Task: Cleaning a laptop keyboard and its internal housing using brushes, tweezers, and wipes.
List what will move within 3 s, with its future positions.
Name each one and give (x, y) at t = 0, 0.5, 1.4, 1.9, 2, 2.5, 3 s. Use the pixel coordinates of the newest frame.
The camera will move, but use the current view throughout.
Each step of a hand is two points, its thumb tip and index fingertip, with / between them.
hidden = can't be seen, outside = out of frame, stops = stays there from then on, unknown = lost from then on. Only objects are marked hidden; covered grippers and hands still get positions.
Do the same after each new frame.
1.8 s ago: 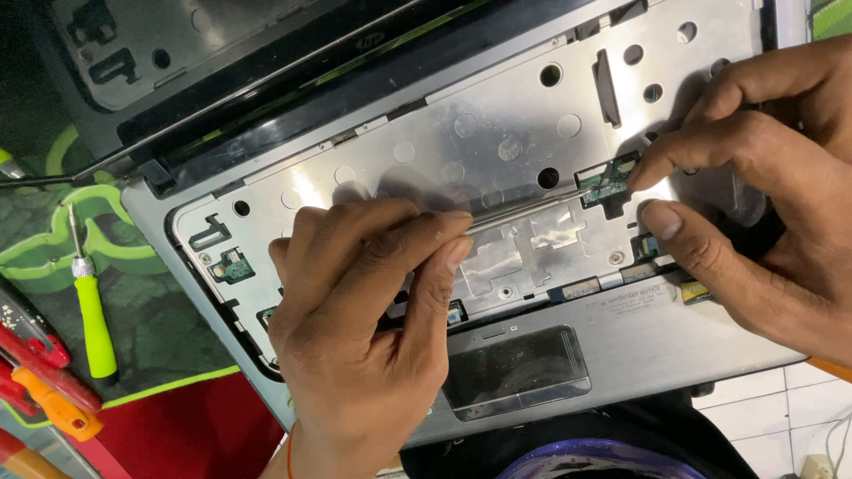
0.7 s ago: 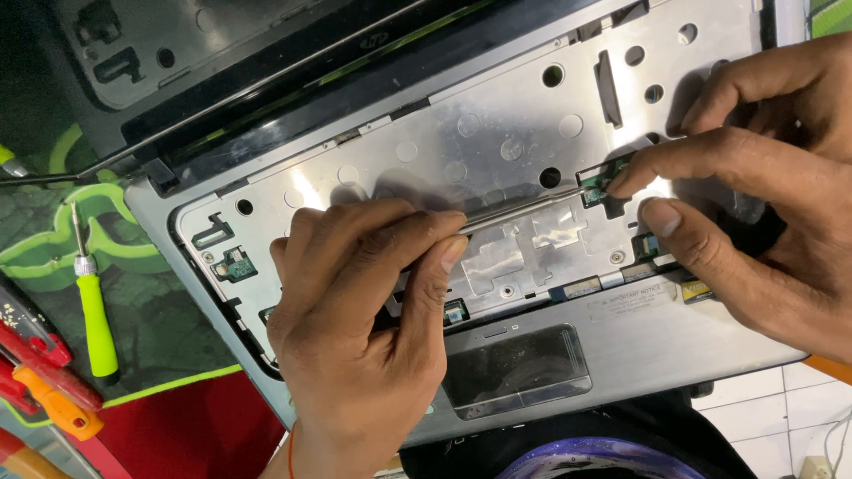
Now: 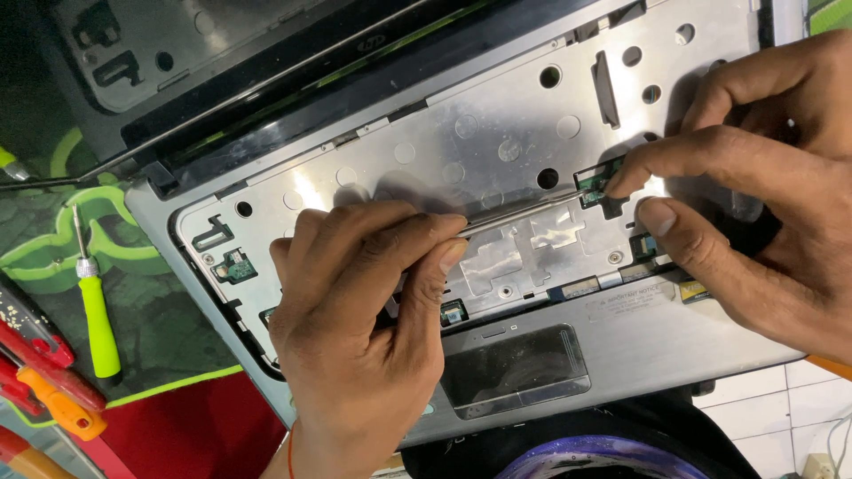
silver curved tweezers: (482, 221) (486, 217) (480, 210) (480, 214) (482, 214) (484, 218) (459, 375)
left hand: (454, 241)/(454, 226) (454, 242)/(450, 224) (448, 236)/(444, 221) (451, 240)/(450, 223) (452, 238)/(452, 223) (454, 237)/(461, 223) (465, 390)/(456, 359)
right hand: (639, 206)/(641, 156) (661, 198)/(640, 164) (651, 196)/(614, 171) (659, 195)/(631, 154) (653, 198)/(623, 170) (641, 187)/(604, 170) (645, 187)/(611, 161)

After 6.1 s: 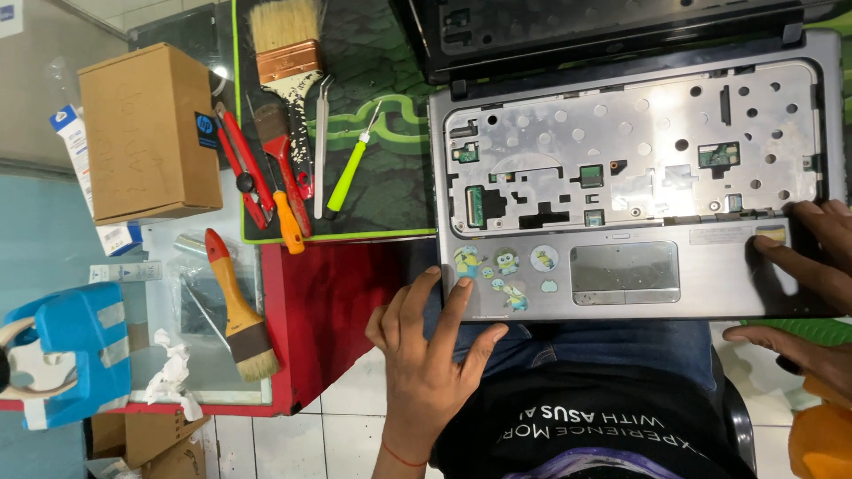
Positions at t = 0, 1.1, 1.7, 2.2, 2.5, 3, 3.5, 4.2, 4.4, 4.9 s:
lime green screwdriver: (354, 160) (354, 160) (354, 160) (354, 160) (356, 181) (316, 266) (322, 299) (413, 322) (488, 318) (592, 332)
silver HP laptop: (632, 166) (625, 173) (624, 183) (626, 166) (623, 155) stops
tiny screw: hidden hidden hidden hidden hidden hidden hidden (489, 219) (568, 241) (661, 280)
left hand: (503, 326)/(467, 287) (485, 344)/(451, 268) (492, 335)/(452, 260) (500, 306)/(462, 259) (350, 192)/(333, 183) (294, 277)/(289, 266) (300, 312)/(294, 300) (386, 352)/(376, 329) (472, 349)/(453, 323) (604, 364)/(594, 328)

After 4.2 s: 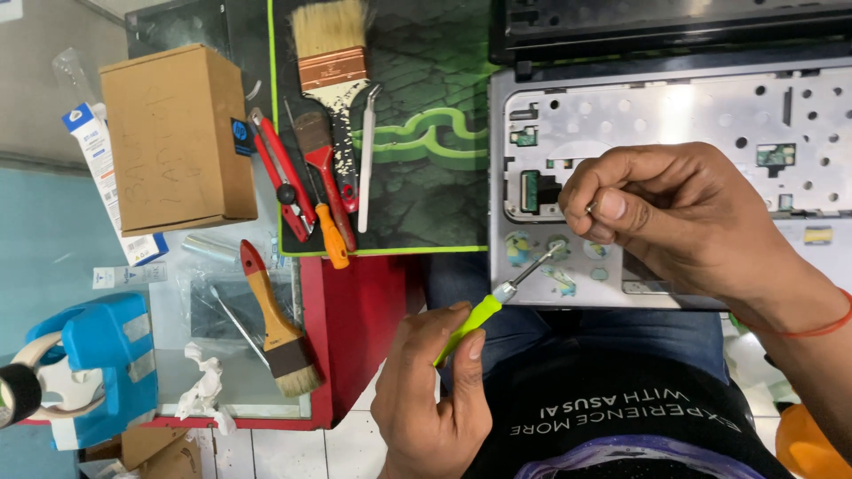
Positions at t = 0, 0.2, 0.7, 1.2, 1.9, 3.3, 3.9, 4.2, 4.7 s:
lime green screwdriver: (485, 309) (555, 307) (633, 326) (655, 309) hidden hidden hidden hidden hidden
tiny screw: (590, 209) (670, 235) (730, 278) (809, 291) hidden hidden hidden hidden hidden
left hand: (474, 338)/(461, 315) (566, 339)/(550, 312) (684, 358)/(674, 322) (755, 329)/(750, 295) (695, 187)/(721, 197) (706, 220)/(755, 206) (794, 221)/(795, 196) (833, 199)/(798, 207) (784, 192)/(807, 180)
right hand: (594, 203)/(570, 215) (684, 227)/(653, 240) (742, 277)/(715, 278) (766, 294)/(749, 282) (771, 217)/(707, 205) (759, 216)/(797, 233) (762, 213)/(809, 232) (759, 208)/(807, 231) (757, 206)/(807, 236)

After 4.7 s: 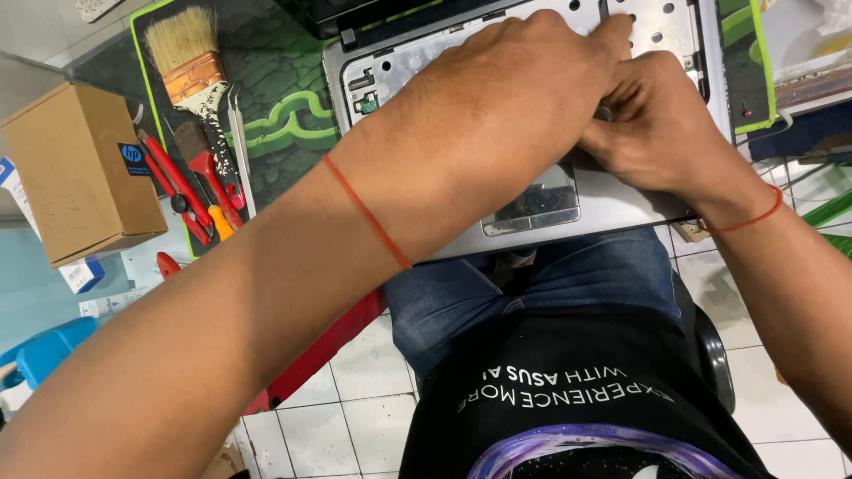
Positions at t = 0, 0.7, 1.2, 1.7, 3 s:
left hand: (564, 102)/(590, 85) (558, 127)/(581, 125) (557, 97)/(568, 91) (556, 55)/(548, 58) (602, 83)/(604, 81)
right hand: (583, 122)/(625, 143) (564, 125)/(609, 155) (557, 118)/(600, 151) (557, 114)/(598, 140) (541, 118)/(605, 137)

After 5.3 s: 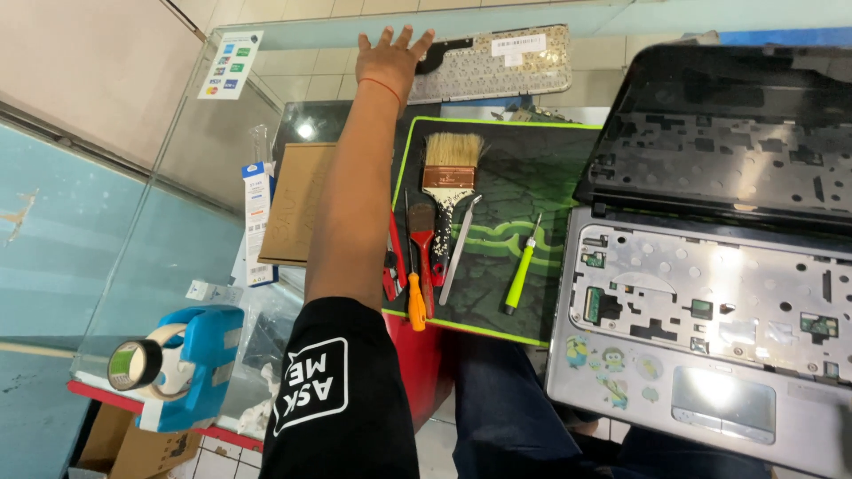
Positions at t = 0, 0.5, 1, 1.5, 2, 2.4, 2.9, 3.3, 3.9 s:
laptop keyboard with silver backing: (479, 67) (467, 33) (385, 293) (737, 476) (740, 470) outside outside outside outside
crumpled white tissue: (270, 392) (270, 392) (270, 392) (270, 392) (257, 406) (417, 396) (581, 447) outside outside
left hand: (391, 114)/(432, 38) (399, 63)/(406, 57) (384, 363)/(368, 341) outside (271, 420)/(267, 408) (462, 429)/(456, 419) outside outside outside

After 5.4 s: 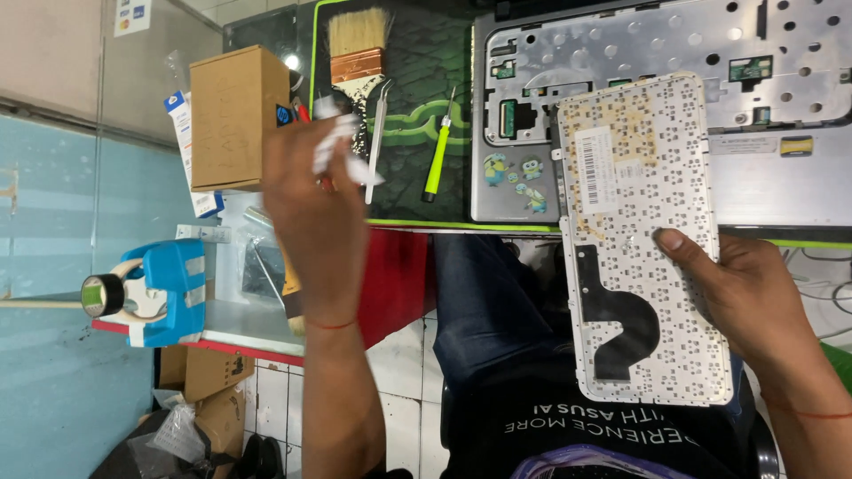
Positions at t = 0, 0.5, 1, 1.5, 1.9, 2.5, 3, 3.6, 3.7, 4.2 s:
laptop keyboard with silver backing: (643, 239) (614, 231) (619, 240) (623, 218) (638, 174) (637, 177) (622, 180) (602, 180) (594, 186) (628, 230)
crumpled white tissue: (341, 141) (304, 198) (281, 231) stops
left hand: (341, 144)/(346, 128) (327, 187)/(331, 184) (554, 172)/(531, 141) (583, 214)/(579, 198) (649, 302)/(656, 294) (677, 302)/(678, 302) (693, 324)/(683, 307) (694, 363)/(652, 254) (692, 364)/(642, 252) (558, 243)/(524, 191)
right hand: (660, 232)/(729, 278) (640, 250)/(704, 298) (635, 292)/(686, 337) (648, 253)/(647, 275) (695, 156)/(634, 148) (706, 148)/(642, 141) (707, 162)/(631, 158) (707, 207)/(618, 205) (688, 230)/(624, 226) (677, 297)/(685, 311)

